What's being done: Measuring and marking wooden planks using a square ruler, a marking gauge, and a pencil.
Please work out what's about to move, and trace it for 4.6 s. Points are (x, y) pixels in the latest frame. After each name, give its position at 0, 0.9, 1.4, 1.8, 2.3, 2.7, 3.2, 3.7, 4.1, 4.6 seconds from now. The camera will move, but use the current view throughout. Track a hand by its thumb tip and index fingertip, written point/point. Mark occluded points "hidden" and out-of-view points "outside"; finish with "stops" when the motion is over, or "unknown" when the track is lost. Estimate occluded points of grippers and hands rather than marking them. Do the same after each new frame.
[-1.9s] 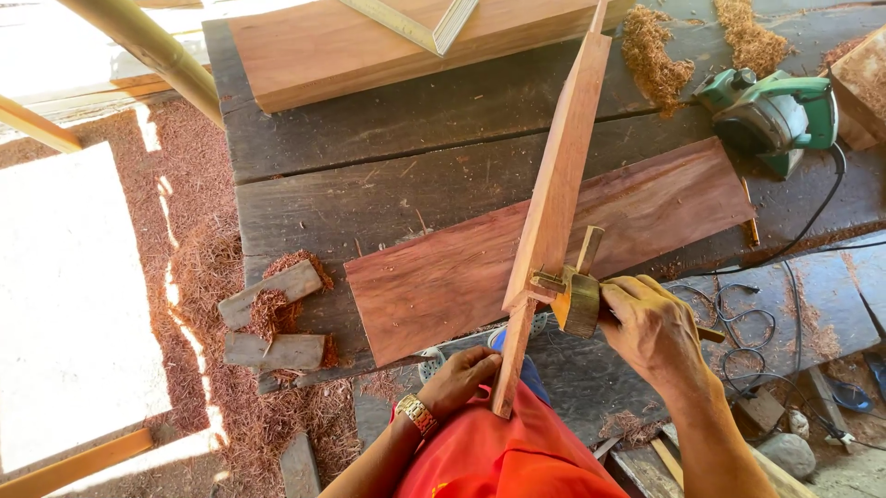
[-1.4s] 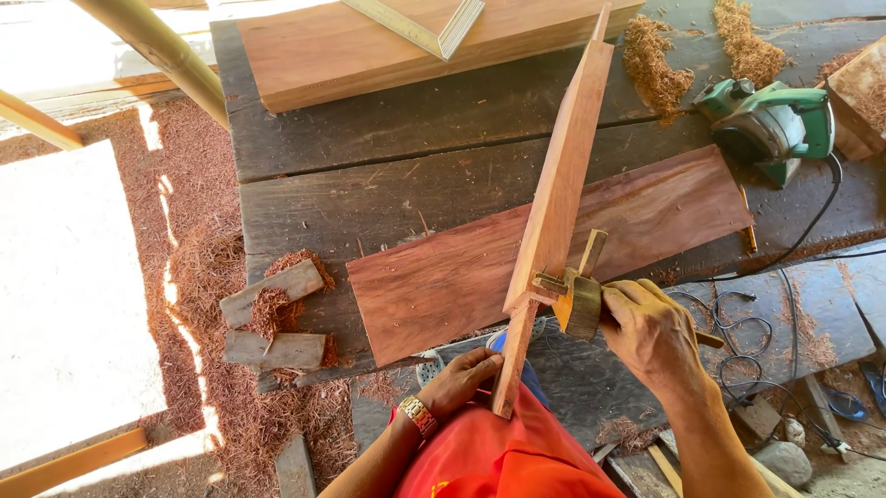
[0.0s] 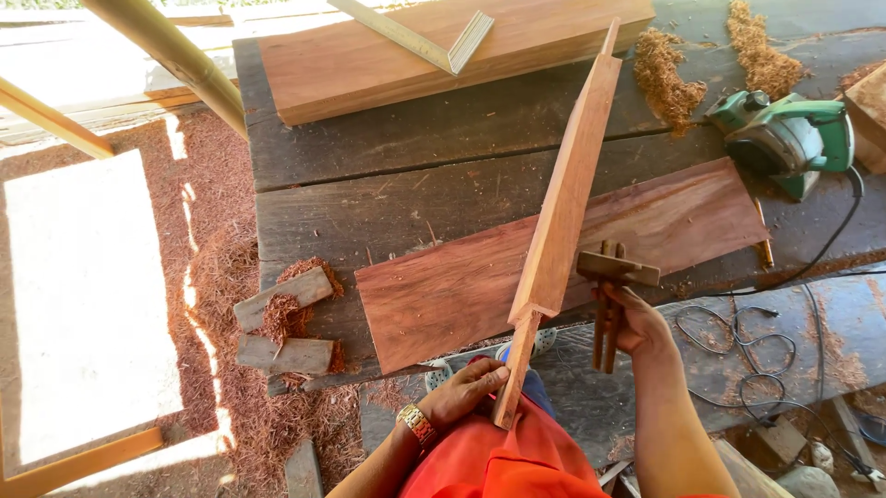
wooden marking gauge: (615, 274) (618, 266) (628, 248) (623, 251) (607, 269) (624, 260) (620, 300) (611, 372) (614, 376) (595, 327)
left hand: (502, 373)/(511, 372) (499, 377)/(510, 377) (502, 374)/(514, 376) (502, 376)/(512, 376) (501, 374)/(512, 374) (502, 370)/(512, 372) (491, 349)/(490, 331) (595, 406)/(575, 332) (603, 412)/(588, 343) (507, 373)/(502, 354)
right hand: (612, 283)/(609, 278) (612, 278)/(605, 273) (621, 267)/(619, 264) (620, 273)/(617, 270) (608, 281)/(605, 278) (613, 279)/(611, 274) (631, 318)/(637, 300) (644, 400)/(646, 369) (668, 378)/(620, 364) (622, 328)/(601, 312)

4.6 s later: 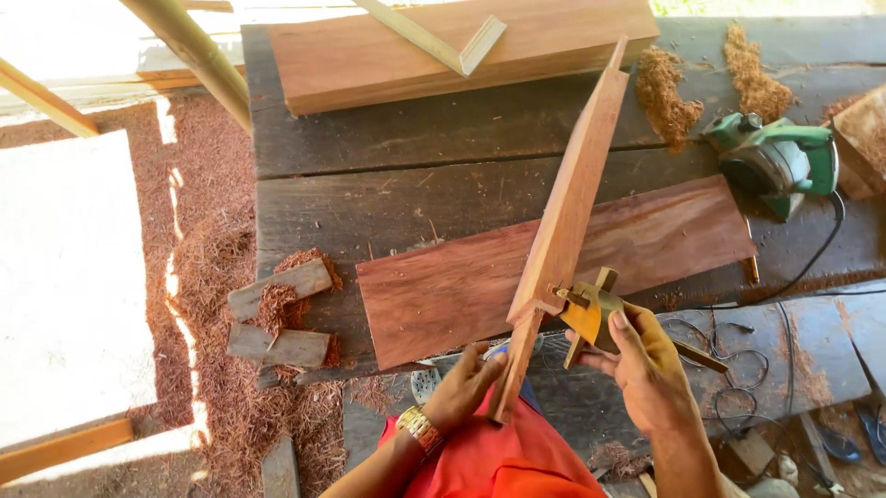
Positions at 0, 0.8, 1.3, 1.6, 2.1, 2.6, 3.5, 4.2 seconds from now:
wooden plank with tenon ends: (563, 214) (555, 218) (570, 215) (578, 211) (579, 214) (570, 243) (556, 232) (562, 227)
wooden marking gauge: (595, 314) (579, 308) (609, 285) (621, 277) (631, 261) (766, 193) (650, 202) (686, 195)
left hand: (501, 360)/(495, 344) (505, 346)/(503, 330) (523, 343)/(527, 322) (527, 342)/(535, 320) (538, 345)/(538, 323) (509, 367)/(493, 339) (491, 354)/(497, 377) (494, 350)/(498, 374)
right hand: (623, 314)/(601, 302) (591, 312)/(587, 303) (613, 306)/(623, 282) (622, 303)/(633, 269) (634, 286)/(655, 260) (837, 241)/(803, 198) (695, 213)/(653, 190) (732, 222)/(700, 188)

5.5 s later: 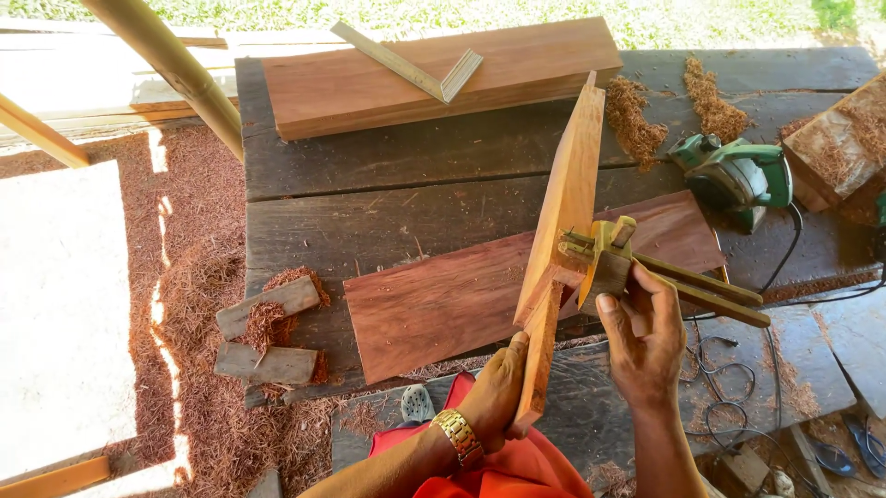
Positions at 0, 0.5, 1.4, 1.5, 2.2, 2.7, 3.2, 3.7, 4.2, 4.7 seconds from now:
wooden plank with tenon ends: (562, 221) (563, 222) (563, 239) (561, 235) (558, 228) (562, 230) (566, 227) (557, 232) (555, 223) (546, 245)
wooden marking gauge: (609, 261) (752, 202) (660, 180) (660, 174) (617, 271) (602, 272) (601, 271) (611, 287) (605, 309) (583, 281)
left hand: (516, 336)/(538, 362) (509, 336)/(527, 366) (508, 351)/(523, 373) (508, 350)/(525, 372) (506, 344)/(523, 372) (511, 410)/(513, 352) (512, 340)/(529, 372) (500, 352)/(516, 370) (498, 370)/(509, 361) (491, 370)/(507, 385)
right hand: (606, 299)/(629, 268) (787, 253)/(767, 196) (710, 188)/(684, 172) (712, 190)/(683, 181) (631, 302)/(648, 275) (609, 303)/(629, 276) (607, 304)/(627, 278) (628, 306)/(639, 284) (611, 306)/(630, 300) (585, 288)/(599, 275)

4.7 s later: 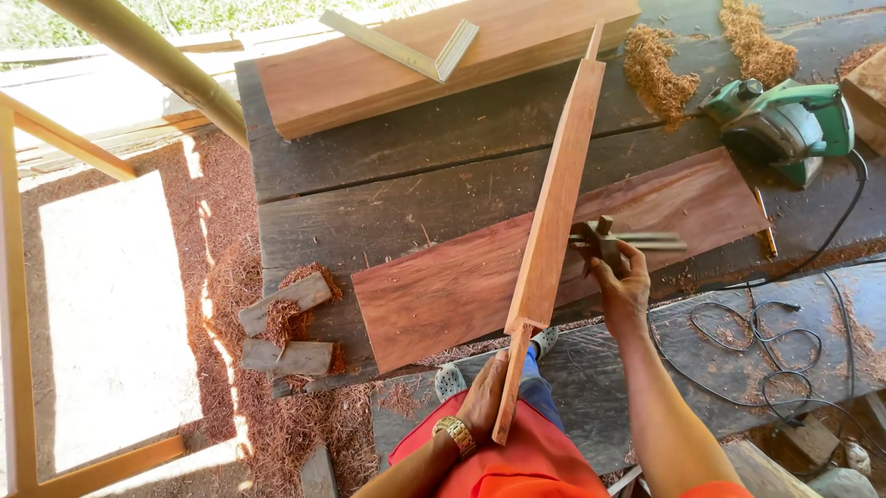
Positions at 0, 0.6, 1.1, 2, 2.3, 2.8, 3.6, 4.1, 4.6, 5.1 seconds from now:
left hand: (499, 354)/(519, 366) (499, 346)/(517, 358) (499, 342)/(518, 367) (500, 341)/(515, 375) (497, 340)/(518, 370) (500, 342)/(527, 365) (509, 352)/(533, 381) (510, 354)/(538, 375) stops
right hand: (597, 258)/(614, 241) (594, 251)/(628, 221) (600, 292)/(624, 272) (549, 333)/(555, 307) (550, 336)/(552, 312) (554, 335)/(556, 311) (556, 328)/(555, 311) (555, 329)/(554, 313) (552, 328)/(554, 309) (544, 331)/(547, 310)

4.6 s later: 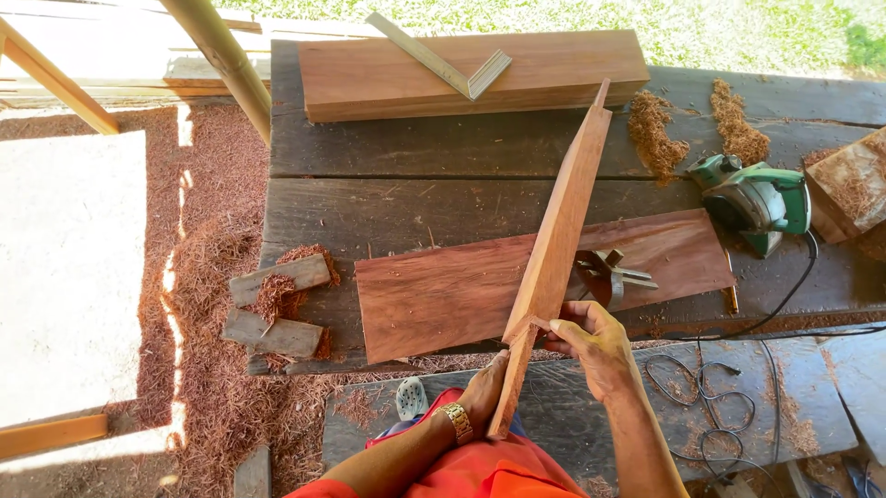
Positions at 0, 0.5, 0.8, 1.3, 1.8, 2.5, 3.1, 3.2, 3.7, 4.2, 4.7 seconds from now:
wooden plank with tenon ends: (556, 241) (553, 235) (550, 227) (548, 221) (545, 224) (540, 233) (535, 230) (535, 231) (536, 231) (543, 231) (545, 227)
left hand: (502, 350)/(522, 369) (498, 353)/(517, 376) (499, 360)/(510, 356) (502, 351)/(521, 387) (508, 370)/(518, 360) (505, 369)/(523, 374) (502, 360)/(526, 390) (502, 360)/(526, 392) (497, 359)/(523, 386) (502, 365)/(520, 375) (498, 362)/(518, 369)
right hand: (558, 322)/(558, 309) (550, 324)/(552, 310) (537, 327)/(541, 313) (530, 332)/(537, 316) (528, 335)/(537, 320) (525, 338)/(537, 327) stops

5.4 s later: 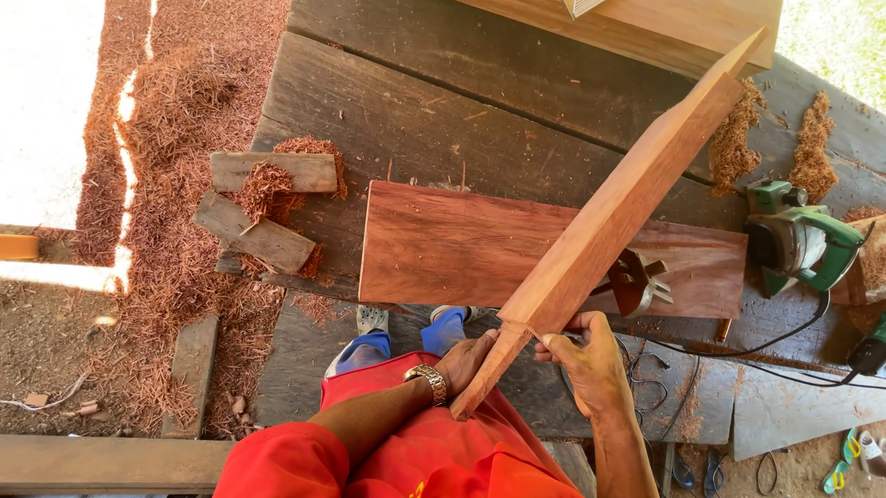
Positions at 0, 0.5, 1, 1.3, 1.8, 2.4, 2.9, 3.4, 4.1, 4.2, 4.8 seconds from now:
wooden plank with tenon ends: (609, 219) (609, 219) (614, 218) (615, 214) (618, 217) (631, 236) (669, 253) (685, 243) (713, 249) (719, 250) (697, 248)
wooden marking gauge: (635, 282) (635, 282) (635, 282) (635, 282) (644, 283) (678, 331) (714, 350) (765, 345) (841, 352) (851, 352) outside
left hand: (492, 327)/(499, 353) (494, 329)/(496, 363) (496, 326)/(499, 360) (495, 324)/(499, 353) (499, 320)/(496, 359) (520, 328)/(513, 368) (561, 341)/(549, 376) (581, 339)/(570, 343) (614, 323)/(593, 342) (618, 321)/(596, 343) (602, 326)/(594, 359)
right hand: (550, 331)/(563, 321) (555, 328)/(564, 322) (551, 333)/(566, 322) (597, 324)/(596, 319) (645, 288)/(661, 275) (705, 357)/(699, 332) (709, 385)/(734, 357) (749, 385)/(782, 360) (828, 385)/(860, 363) (829, 386)/(862, 364) outside

